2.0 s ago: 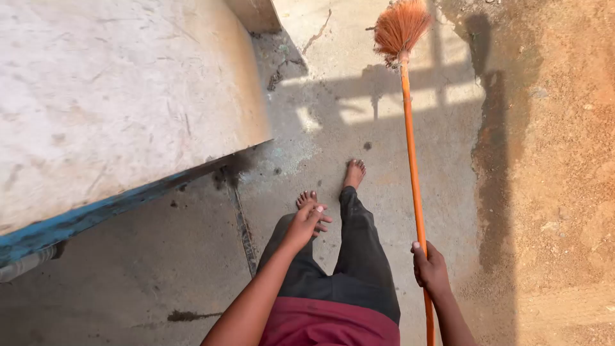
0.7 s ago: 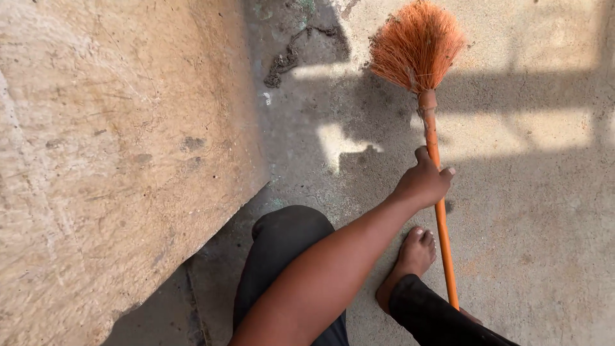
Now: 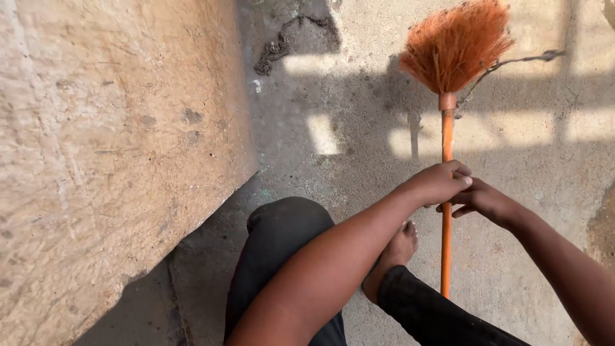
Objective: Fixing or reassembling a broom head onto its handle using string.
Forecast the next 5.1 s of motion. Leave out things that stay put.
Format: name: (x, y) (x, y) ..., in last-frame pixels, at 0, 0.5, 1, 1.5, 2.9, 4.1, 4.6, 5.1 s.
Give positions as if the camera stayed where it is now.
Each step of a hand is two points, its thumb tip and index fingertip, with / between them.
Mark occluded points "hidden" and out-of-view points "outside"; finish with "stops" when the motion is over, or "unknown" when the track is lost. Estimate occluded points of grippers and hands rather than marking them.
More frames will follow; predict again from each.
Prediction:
orange long-handled broom: (448, 130) (436, 168) (444, 170) (438, 164) (434, 131) (424, 134) (448, 121) (449, 117)
dirty gray string: (504, 62) (423, 153) (428, 159) (433, 166) (413, 133) (409, 136) hidden hidden
left hand: (471, 180)/(467, 171) (441, 174)/(421, 161) (452, 170)/(443, 178) (433, 157)/(415, 173) (415, 148)/(406, 138) (419, 145)/(411, 153) (356, 153)/(356, 155) (299, 69)/(282, 40)
right hand: (448, 192)/(444, 185) (432, 221)/(434, 223) (436, 187)/(426, 184) (431, 170)/(419, 183) (426, 148)/(419, 148) (419, 157)/(420, 154) (441, 145)/(442, 140) (442, 144)/(443, 140)

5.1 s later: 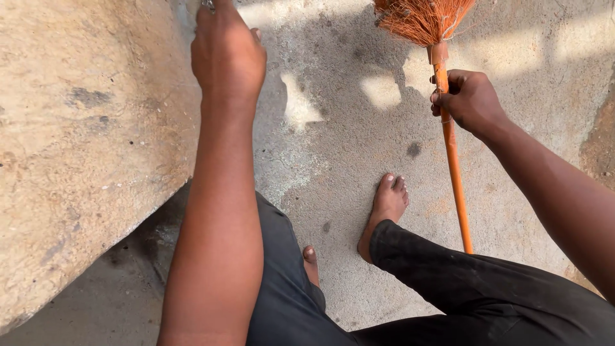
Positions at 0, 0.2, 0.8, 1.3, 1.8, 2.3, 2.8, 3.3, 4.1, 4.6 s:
orange long-handled broom: (439, 65) (432, 73) (413, 110) (398, 116) (401, 165) (396, 170) (400, 167) (397, 185) (397, 176) (389, 184)
left hand: (251, 33)/outside (325, 67)/(289, 22) (411, 65)/(348, 2) (379, 64)/(360, 33) (382, 142)/(381, 116) (369, 152)/(372, 118) (354, 146)/(368, 106) (358, 162)/(369, 129) (365, 157)/(360, 113) (368, 117)/(368, 104)
right hand: (434, 98)/(435, 93) (427, 104)/(426, 97) (412, 136)/(410, 131) (415, 130)/(403, 124) (413, 103)/(409, 94) (400, 91)/(406, 66) (376, 87)/(379, 86) (371, 102)/(365, 69) (395, 109)/(398, 105) (392, 112)/(393, 109)

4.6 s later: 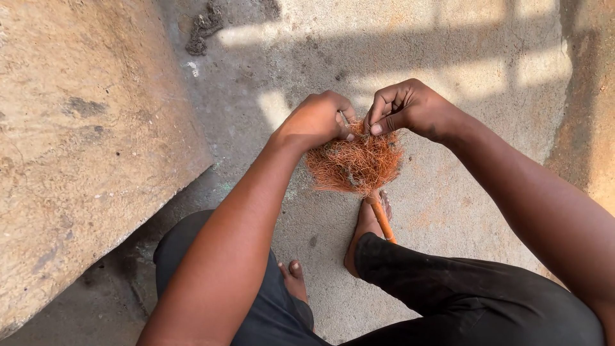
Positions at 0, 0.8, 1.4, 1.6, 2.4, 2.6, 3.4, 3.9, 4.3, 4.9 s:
orange long-handled broom: (374, 198) (378, 199) (375, 197) (379, 198) (379, 195) (378, 194) (377, 174) (382, 161) (383, 157) (380, 161)
left hand: (352, 135)/(352, 124) (351, 146)/(341, 141) (347, 122)/(338, 122) (321, 77)/(320, 84) (326, 141)/(335, 139) (332, 127)/(334, 136) (335, 90)/(345, 86) (362, 147)/(365, 138) (338, 85)/(341, 76) (361, 123)/(353, 105)
right hand: (374, 130)/(375, 128) (382, 135)/(381, 132) (385, 127)/(386, 127) (377, 141)/(378, 140) (378, 136)/(377, 134) (379, 132)/(379, 130) (383, 98)/(385, 97) (388, 79)/(391, 74) (390, 78)/(394, 75) (387, 79)/(390, 78)

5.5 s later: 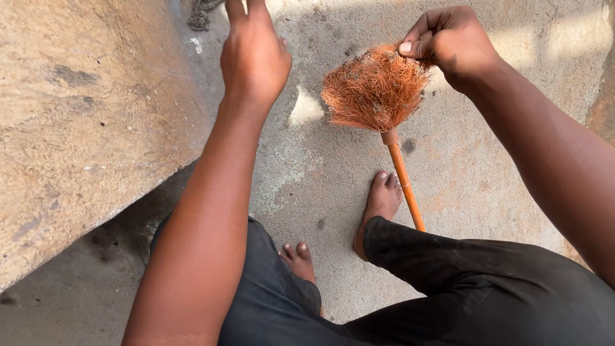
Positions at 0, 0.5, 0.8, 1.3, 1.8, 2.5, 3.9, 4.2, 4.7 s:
left hand: (276, 27)/outside (368, 111)/(367, 110) (334, 50)/(335, 54) (331, 94)/(352, 90) (350, 84)/(357, 79) (346, 114)/(334, 107) (349, 93)/(343, 77) (347, 53)/(341, 26) (332, 47)/(331, 46)
right hand: (401, 47)/(406, 45) (399, 50)/(403, 46) (402, 48)/(404, 47) (399, 49)/(402, 45) (403, 44)/(406, 42) (409, 39)/(413, 34) (412, 50)/(416, 46) (405, 58)/(409, 53) (402, 61)/(406, 56)

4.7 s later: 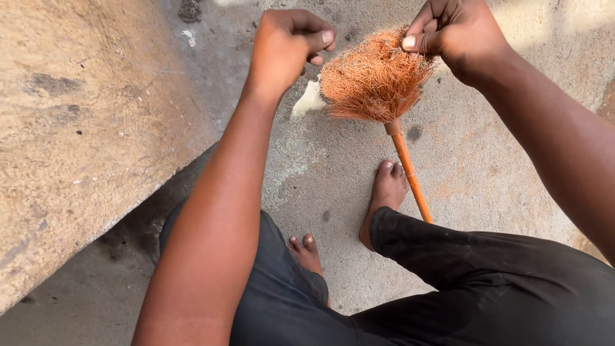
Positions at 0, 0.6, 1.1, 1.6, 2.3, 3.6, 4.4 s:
orange long-handled broom: (393, 127) (392, 130) (382, 123) (379, 122) (383, 135) (380, 145) (380, 141)
left hand: (329, 31)/(328, 30) (357, 77)/(355, 73) (346, 46)/(349, 44) (339, 33)/(335, 30) (336, 34)/(328, 38) (337, 64)/(355, 43) (331, 16)/(332, 18)
right hand: (406, 42)/(410, 37) (403, 45)/(407, 40) (394, 40)/(398, 36) (393, 38)/(398, 34) (385, 62)/(391, 57) (383, 69)/(389, 64) (383, 68)/(387, 64)

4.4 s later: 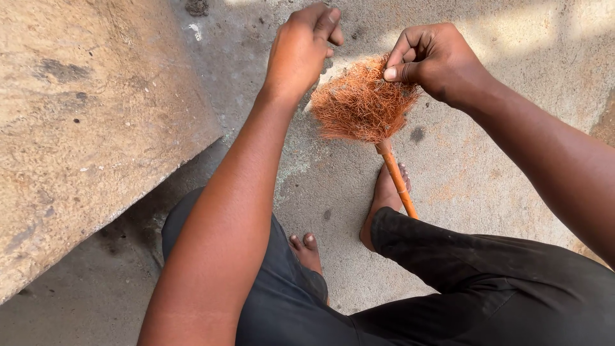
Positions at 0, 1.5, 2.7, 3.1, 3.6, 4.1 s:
left hand: (338, 23)/(338, 24) (345, 72)/(339, 65) (351, 72)/(350, 64) (345, 61)/(340, 60) (311, 5)/(303, 18) (373, 88)/(375, 59)
right hand: (388, 75)/(392, 71) (383, 74)/(390, 70) (388, 69)/(392, 65) (386, 69)/(393, 65) (388, 66)/(394, 62) (392, 57)/(395, 54)

